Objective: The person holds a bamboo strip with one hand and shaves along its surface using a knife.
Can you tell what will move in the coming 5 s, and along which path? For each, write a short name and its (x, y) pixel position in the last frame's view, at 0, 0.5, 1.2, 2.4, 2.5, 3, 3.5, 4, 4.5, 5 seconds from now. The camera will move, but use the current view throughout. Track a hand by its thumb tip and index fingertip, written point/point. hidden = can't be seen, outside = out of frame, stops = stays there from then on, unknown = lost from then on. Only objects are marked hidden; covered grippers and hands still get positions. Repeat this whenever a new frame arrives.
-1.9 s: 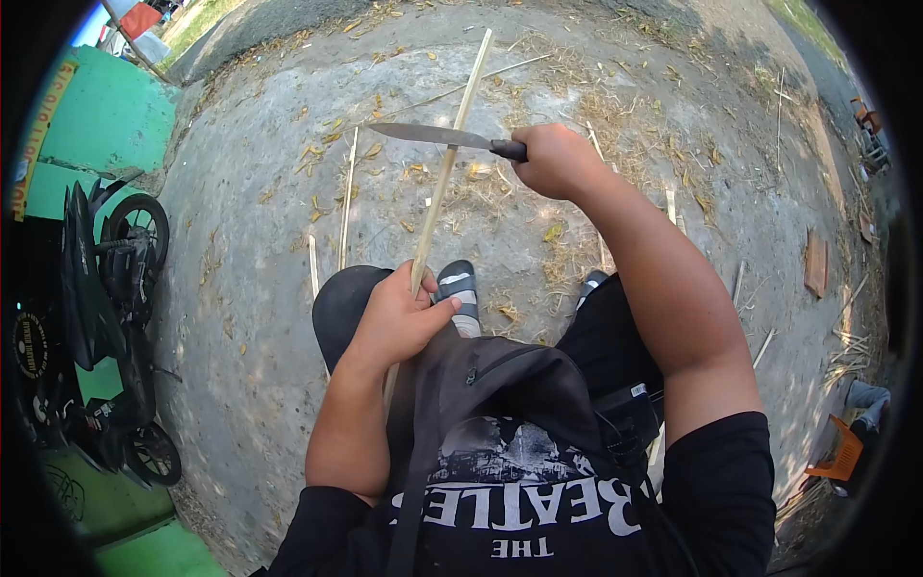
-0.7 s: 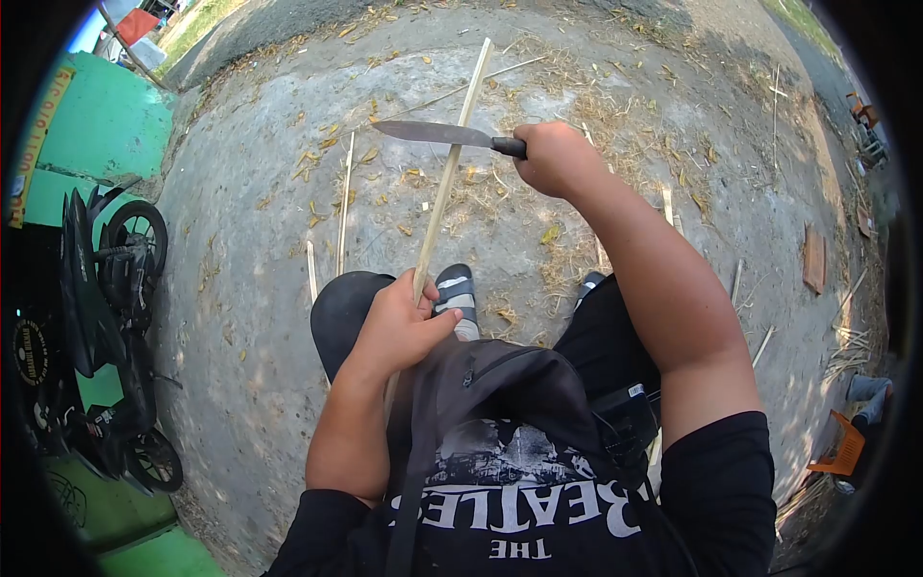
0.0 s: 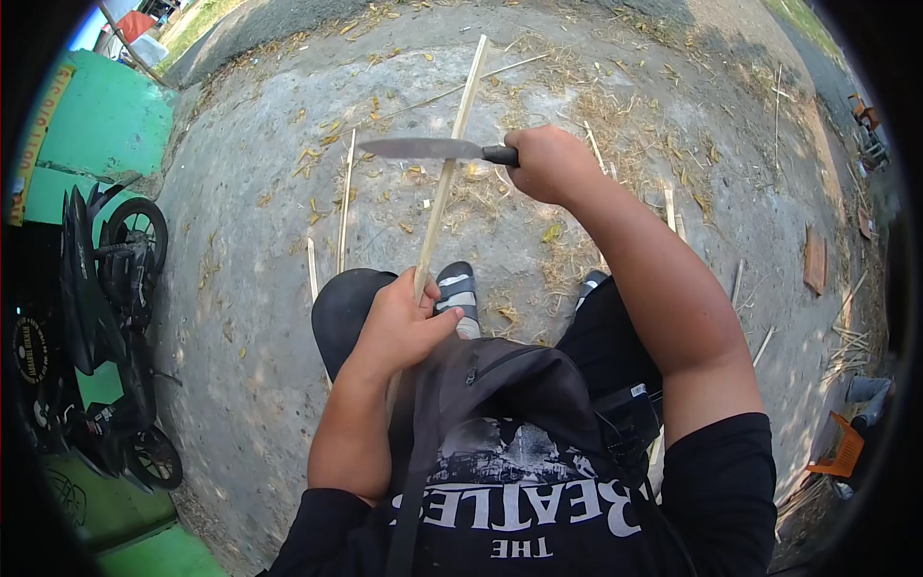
long bamboo strip: (436, 213) (442, 217) (442, 217) (429, 217) (433, 215) (428, 224) (427, 232) (426, 231) (437, 241) (429, 236)
knife with black handle: (440, 149) (461, 124) (460, 122) (426, 166) (421, 162) (420, 183) (418, 198) (417, 196) (409, 216) (417, 205)
left hand: (460, 319)/(433, 299) (461, 315)/(434, 299) (461, 322)/(434, 308) (396, 261)/(432, 296) (400, 252)/(434, 287) (410, 252)/(430, 286) (418, 258)/(430, 285) stops
right hand: (522, 166)/(518, 162) (537, 159)/(533, 154) (531, 151)/(529, 148) (483, 183)/(494, 160) (481, 184)/(492, 167) (469, 196)/(492, 187) (462, 210)/(490, 198) (459, 211)/(489, 199) (452, 227)/(478, 214) (462, 221)/(494, 209)

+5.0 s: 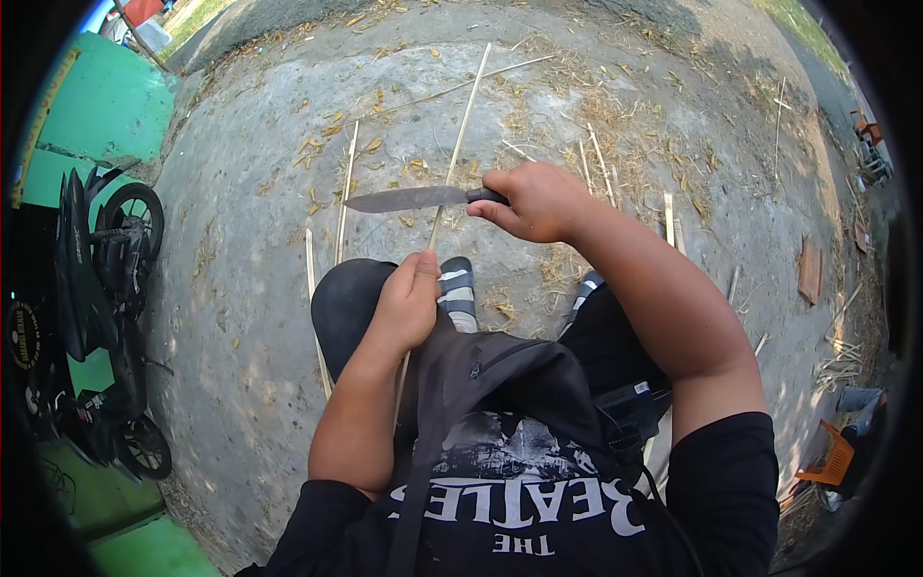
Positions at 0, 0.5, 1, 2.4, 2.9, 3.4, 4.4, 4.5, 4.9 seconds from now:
knife with black handle: (425, 196) (421, 202) (426, 199) (427, 197) (434, 189) (430, 202) (421, 214) (434, 187) (452, 158)
right hand: (470, 214)/(501, 203) (468, 214)/(495, 202) (469, 213)/(500, 202) (472, 215)/(500, 208) (475, 203)/(505, 199) (471, 214)/(502, 205) (468, 225)/(500, 213) (478, 206)/(507, 201) (487, 181)/(517, 184)

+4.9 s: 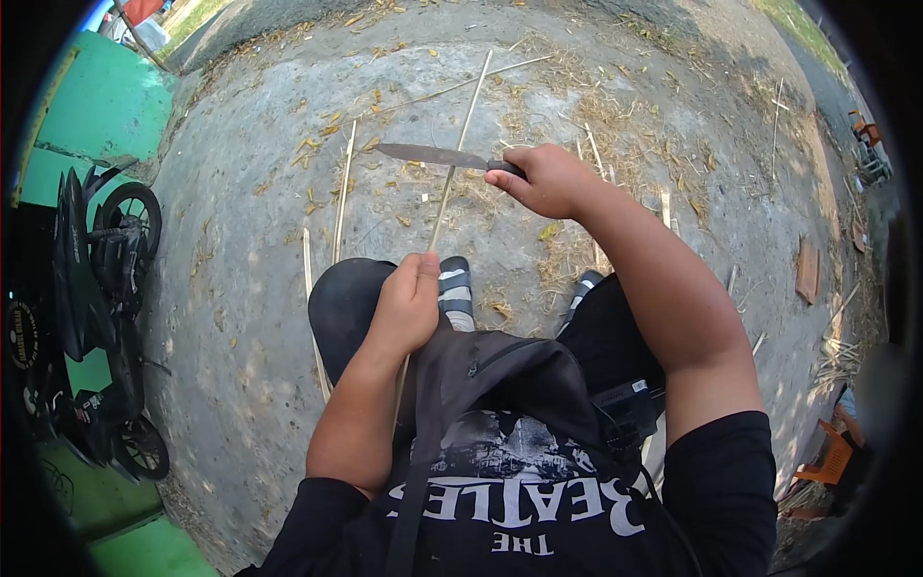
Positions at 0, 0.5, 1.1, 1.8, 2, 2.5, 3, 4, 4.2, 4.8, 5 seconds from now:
knife with black handle: (450, 157) (423, 210) (432, 185) (442, 158) (431, 196) (420, 209) (439, 167) (433, 178) (459, 137) (501, 80) (566, 52)
left hand: (428, 254)/(434, 277) (427, 254)/(433, 276) (429, 258)/(434, 278) (430, 253)/(436, 275) (432, 254)/(434, 274) (429, 254)/(433, 275) (429, 256)/(435, 276) (430, 257)/(436, 278) (432, 260)/(437, 280) (431, 255)/(448, 283) (428, 253)/(456, 277)
right hand: (485, 180)/(515, 183) (470, 219)/(500, 210) (476, 202)/(505, 198) (483, 185)/(512, 187) (474, 208)/(505, 202) (463, 223)/(498, 215) (478, 192)/(507, 192) (479, 186)/(508, 189) (492, 169)/(519, 175) (524, 114)/(537, 137) (569, 89)/(559, 112)

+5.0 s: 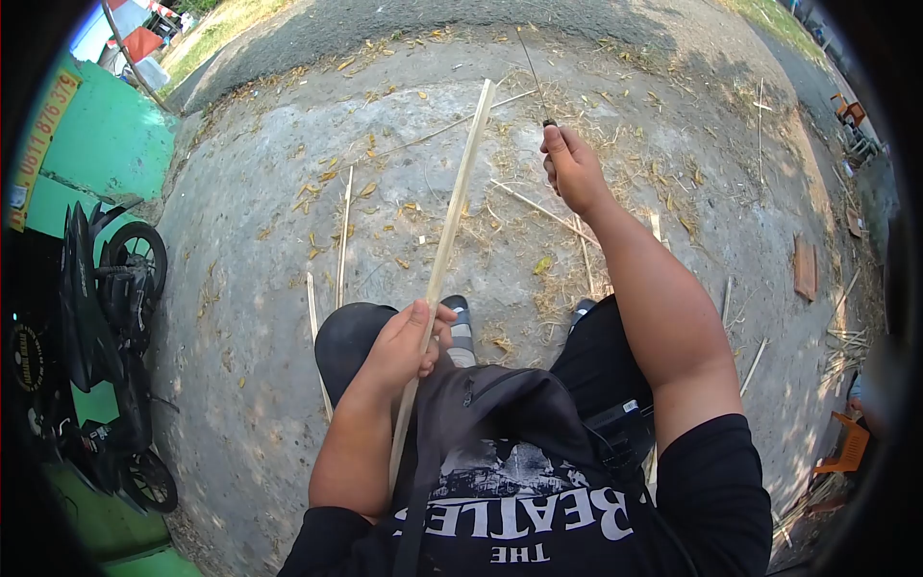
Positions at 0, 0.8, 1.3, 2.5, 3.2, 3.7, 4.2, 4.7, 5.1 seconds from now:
long bamboo strip: (440, 267) (441, 267) (456, 274) (420, 244) (419, 242) (419, 247) (417, 250) (413, 248) (409, 240)
knife with black handle: (539, 94) (475, 116) (560, 72) (414, 201) (417, 200) (405, 225) (399, 235) (402, 228) (424, 192)
left hand: (422, 297)/(449, 317) (420, 304)/(445, 321) (431, 312)/(454, 333) (410, 273)/(430, 294) (405, 270)/(425, 293) (411, 274)/(429, 294) (407, 270)/(426, 291) (403, 268)/(423, 287) (396, 268)/(416, 287)
right hand: (544, 130)/(538, 153) (509, 153)/(515, 151) (566, 115)/(560, 119) (458, 220)/(474, 205) (463, 215)/(483, 199) (451, 234)/(471, 215) (452, 247)/(468, 225) (450, 241)/(466, 220) (463, 220)/(484, 210)

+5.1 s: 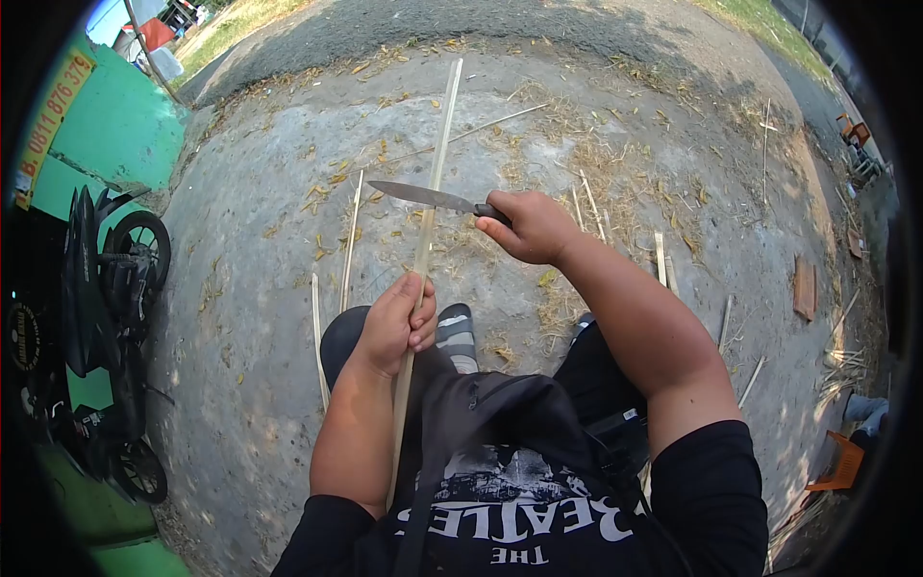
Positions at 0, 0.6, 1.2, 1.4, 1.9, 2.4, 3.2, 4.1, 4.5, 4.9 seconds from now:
knife with black handle: (440, 199) (458, 163) (425, 225) (436, 205) (429, 230) (439, 200) (429, 233) (431, 218) (430, 231) (428, 235)
right hand: (477, 229)/(497, 220) (486, 197)/(506, 196) (467, 239)/(489, 228) (473, 233)/(494, 224) (465, 252)/(485, 238) (474, 230)/(496, 221) (468, 250)/(487, 235) (470, 238)/(494, 228) (468, 247)/(490, 234) (468, 250)/(490, 235)

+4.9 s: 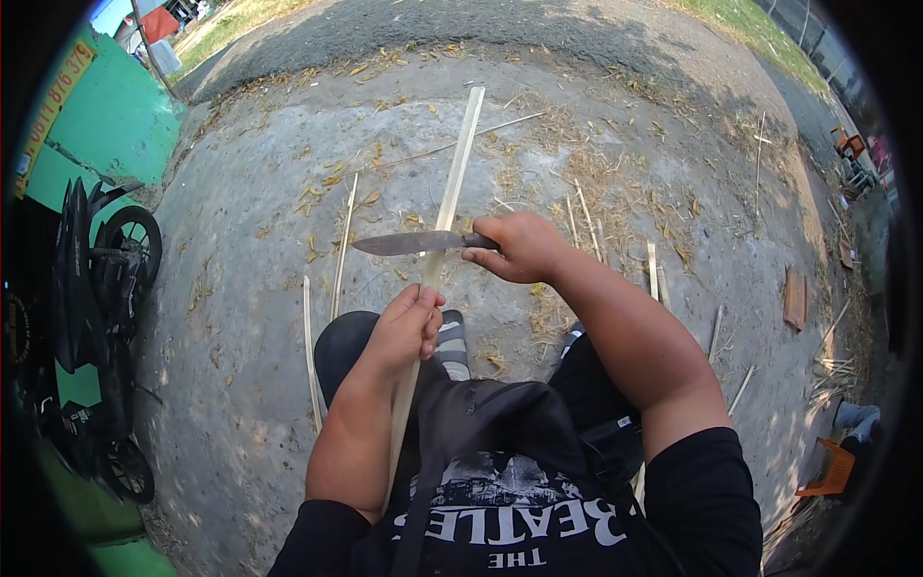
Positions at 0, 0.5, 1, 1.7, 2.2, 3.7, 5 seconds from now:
long bamboo strip: (434, 264) (425, 262) (429, 264) (442, 262) (433, 265) (433, 276) (411, 255)
knife with black handle: (427, 241) (430, 241) (446, 201) (464, 173) (441, 220) (432, 230) (427, 226)
left hand: (429, 288)/(440, 303) (419, 284)/(432, 300) (423, 287)/(435, 305) (436, 293)/(452, 306) (457, 304)/(441, 305) (463, 325)/(443, 309) (420, 311)/(398, 314)
right hand: (467, 258)/(488, 243) (471, 257)/(490, 242) (476, 232)/(497, 228) (486, 209)/(506, 214) (474, 242)/(497, 241) (468, 250)/(491, 248) (467, 249)/(490, 232)

